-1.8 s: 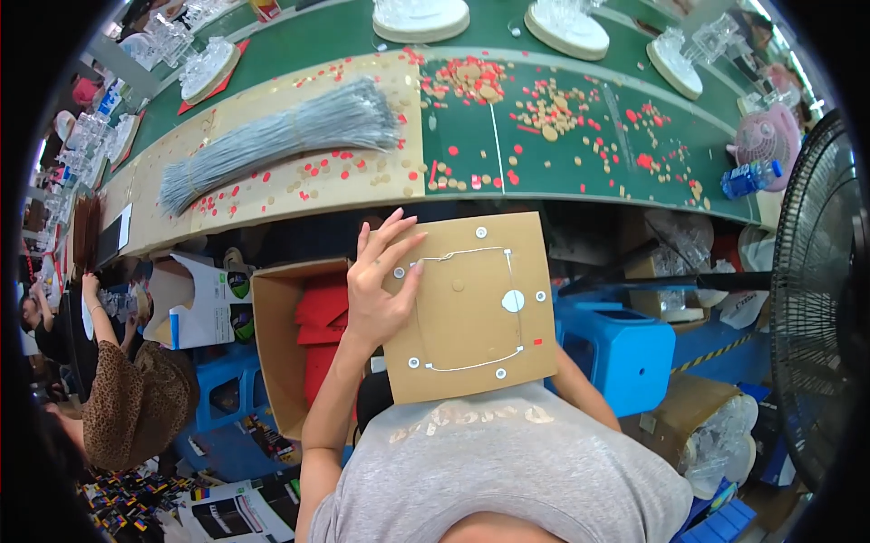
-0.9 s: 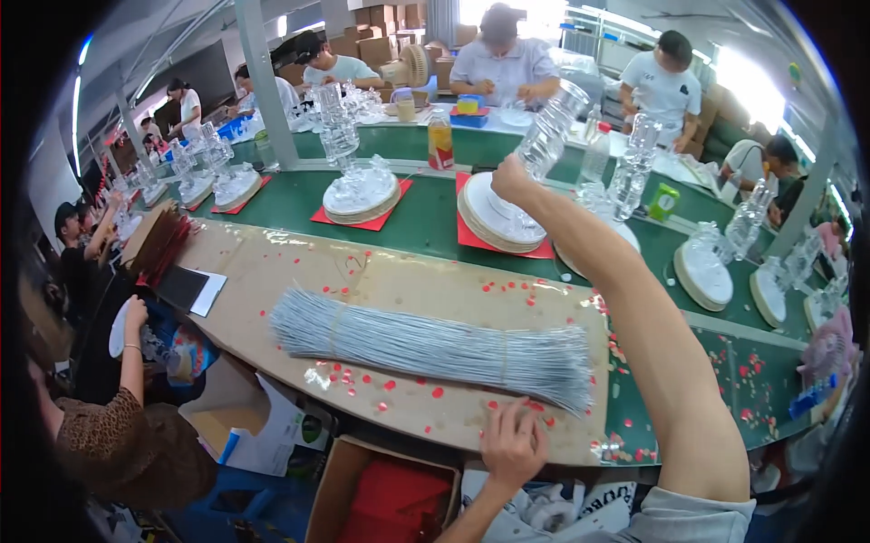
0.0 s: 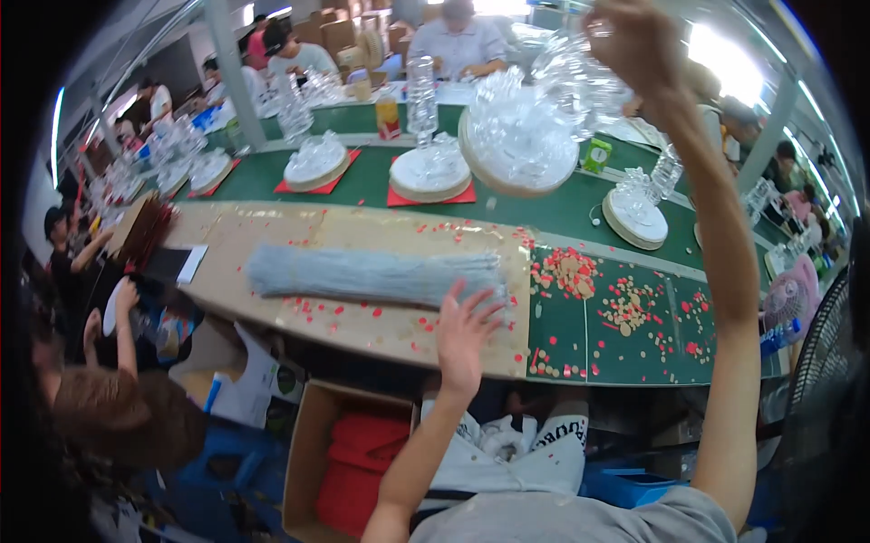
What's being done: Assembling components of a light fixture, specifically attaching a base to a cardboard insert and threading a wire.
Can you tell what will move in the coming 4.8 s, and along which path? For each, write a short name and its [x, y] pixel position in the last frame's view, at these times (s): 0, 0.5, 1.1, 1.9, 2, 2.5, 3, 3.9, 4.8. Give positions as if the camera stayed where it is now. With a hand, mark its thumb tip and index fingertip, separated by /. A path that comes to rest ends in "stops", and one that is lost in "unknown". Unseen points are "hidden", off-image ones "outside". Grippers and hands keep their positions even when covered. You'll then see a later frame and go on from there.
crystal lamp with round white base: [523, 129] [373, 414] [482, 429] [530, 447] [531, 448] [525, 447] [500, 442] [586, 415] [615, 432]
left hand: [446, 308]/[475, 287] [344, 462]/[350, 425] [441, 454]/[455, 430] [465, 441]/[488, 407] [460, 435]/[484, 405] [416, 442]/[449, 424] [475, 480]/[458, 468] [408, 438]/[402, 440] [375, 415]/[354, 445]
right hand: [600, 21]/[609, 21] [542, 460]/[563, 435] [557, 448]/[559, 430] [542, 527]/[533, 481] [542, 526]/[533, 480] [522, 516]/[511, 473] [538, 513]/[509, 482] [546, 508]/[525, 467] [569, 502]/[556, 495]

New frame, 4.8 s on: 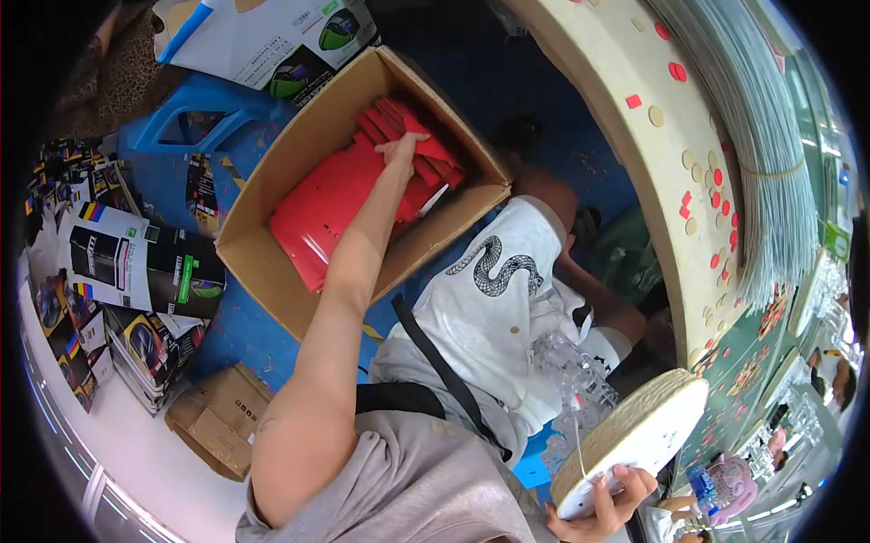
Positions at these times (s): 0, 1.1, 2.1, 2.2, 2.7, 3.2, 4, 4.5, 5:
stack of red cardboard inserts: [411, 143] [396, 155] [408, 148] [402, 155] [408, 146] [407, 145] [425, 146] [411, 146] [395, 162]
left hand: [425, 135]/[369, 152] [380, 170]/[377, 168] [406, 141]/[384, 152] [394, 153]/[373, 159] [408, 142]/[377, 145] [407, 125]/[369, 157] [427, 125]/[412, 136] [403, 132]/[394, 144] [372, 166]/[364, 168]
right hand: [557, 499]/[564, 497] [543, 491]/[589, 459] [538, 503]/[594, 474] [536, 500]/[593, 472] [536, 500]/[597, 473] [540, 502]/[608, 475] [543, 501]/[609, 478] [531, 503]/[599, 476] [536, 496]/[594, 464]

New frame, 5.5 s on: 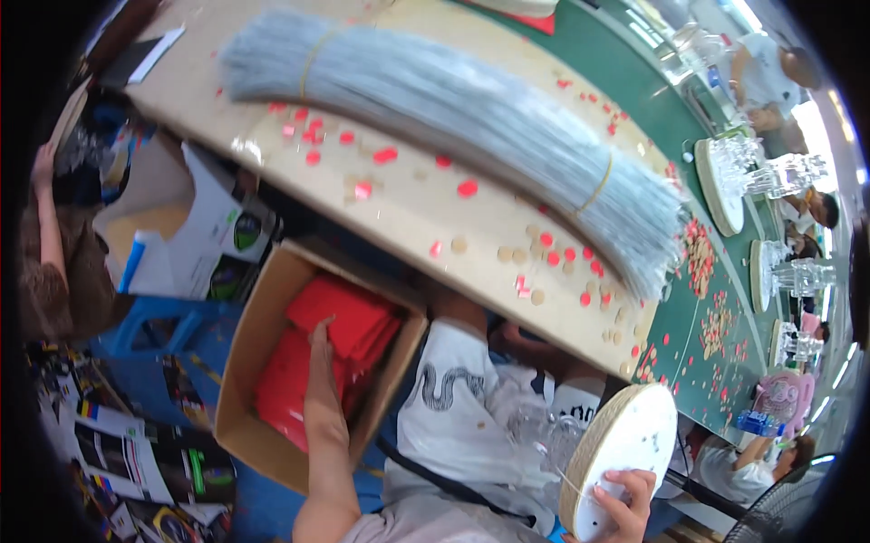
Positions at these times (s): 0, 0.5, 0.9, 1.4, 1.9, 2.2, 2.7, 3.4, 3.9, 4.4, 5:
crystal lamp with round white base: [617, 459] [624, 449] [622, 464] [604, 473] [579, 474] [570, 483] [594, 474] [617, 471] [595, 446] [605, 452] [572, 418]
stack of red cardboard inserts: [343, 316] [349, 319] [330, 346] [241, 311] [764, 314] [716, 344] [741, 395] stops
brown and red cardboard insert with holes: hidden hidden hidden hidden hidden hidden hidden hidden hidden [751, 362] [618, 446]
left hand: [344, 314]/[338, 315] [339, 333]/[334, 330] [316, 372]/[309, 365] [222, 392]/[229, 350] [764, 293]/[762, 274] [732, 333]/[727, 322] [761, 396]/[759, 366] [539, 499]/[522, 505] [544, 488]/[535, 414] [554, 497]/[546, 420] [532, 486]/[541, 418]
right hand: outside/[591, 486] [563, 529]/[588, 474] [568, 515]/[585, 478] [529, 527]/[559, 498] [501, 539]/[536, 512] [506, 531]/[524, 515] [514, 537]/[549, 512] [551, 527]/[579, 498] [593, 509]/[632, 474] [743, 375]/[747, 369] [717, 415]/[709, 405]

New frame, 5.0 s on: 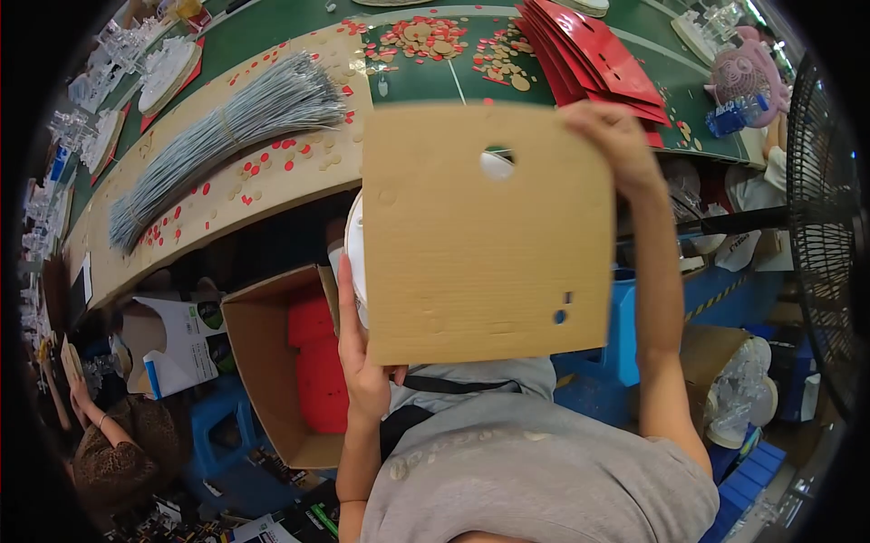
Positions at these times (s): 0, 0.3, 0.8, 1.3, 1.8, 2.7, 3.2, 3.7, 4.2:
crystal lamp with round white base: [356, 244] [451, 192] [425, 185] [430, 187] [431, 192] [432, 187] [427, 183] [420, 191] [420, 206]
brown and red cardboard insert with holes: [487, 233] [452, 263] [444, 255] [452, 257] [447, 259] [439, 259] [438, 257] [437, 263] [436, 270]
left hand: [371, 323]/[340, 264] [301, 356]/[372, 313] [370, 349]/[365, 316] [371, 351]/[344, 297] [372, 354]/[345, 294] [386, 347]/[318, 280] [391, 344]/[352, 273] [388, 247]/[353, 190] [366, 236]/[353, 194]
right hand: [572, 114]/[558, 116] [505, 156]/[499, 155] [522, 211]/[530, 154] [524, 230]/[523, 173] [526, 242]/[526, 171] [534, 221]/[529, 163] [531, 216]/[525, 161] [527, 220]/[513, 162] [516, 253]/[508, 228]

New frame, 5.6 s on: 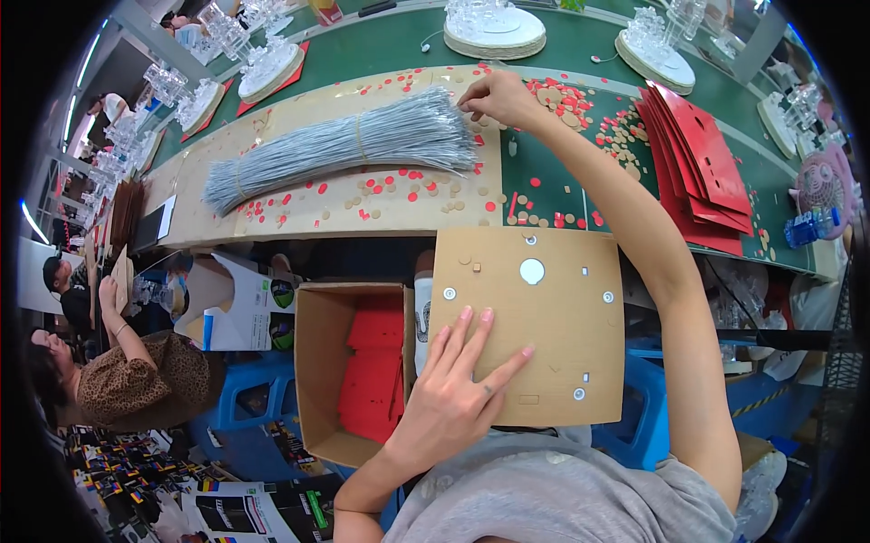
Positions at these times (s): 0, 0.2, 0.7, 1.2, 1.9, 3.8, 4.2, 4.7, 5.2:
brown and red cardboard insert with holes: [527, 326] [530, 323] [544, 322] [548, 326] [539, 319] [538, 318] [526, 321] [540, 326] [538, 331]
thin silver tie wire: hidden [457, 109] [663, 226] [703, 388] [714, 379] [711, 360] [688, 359] [665, 361] [637, 362]
left hand: [498, 383]/[530, 349] [520, 398]/[538, 353] [515, 411]/[552, 352] [526, 407]/[573, 372] [515, 415]/[575, 393] [540, 420]/[563, 367] [550, 382]/[564, 363] [505, 382]/[498, 378] [484, 386]/[440, 287]
right hand: [465, 105]/[461, 105] [497, 99]/[494, 101] [778, 405]/[781, 385] [738, 430]/[747, 416] [620, 387]/[606, 359] [620, 393]/[601, 365] [574, 421]/[581, 358] [567, 405]/[567, 359] [548, 396]/[526, 382]

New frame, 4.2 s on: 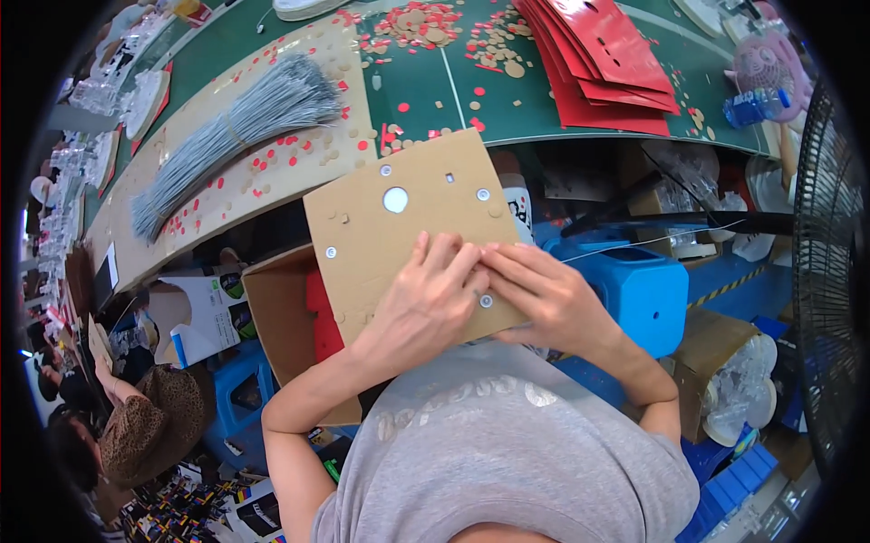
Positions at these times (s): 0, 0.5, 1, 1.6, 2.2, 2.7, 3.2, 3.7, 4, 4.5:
crystal lamp with round white base: [396, 200] [418, 191] [420, 195] [428, 187] [432, 186] [441, 188] [426, 188] [434, 187] [431, 190] [423, 206]
brown and red cardboard insert with holes: [417, 244] [432, 246] [429, 252] [434, 244] [437, 245] [446, 244] [435, 244] stops
thin silver tie wire: [612, 248] [579, 255] [542, 262] [545, 258] [544, 261] [549, 266] [527, 266] [537, 273] [519, 286] [528, 293]
left hand: [461, 299]/[468, 277] [415, 310]/[402, 309] [391, 319]/[330, 237] [400, 317]/[342, 235] [402, 321]/[347, 236] [404, 329]/[364, 243] [395, 316]/[385, 323] [379, 279]/[371, 272] [378, 278]/[355, 218] [378, 297]/[422, 249]
right hand: [501, 332]/[483, 269] [484, 319]/[464, 274] [461, 314]/[428, 306] [461, 324]/[416, 303] [464, 322]/[425, 303] [468, 321]/[434, 303] [453, 323]/[431, 309] [454, 323]/[435, 304] [652, 254]/[618, 251] [677, 142]/[661, 128]

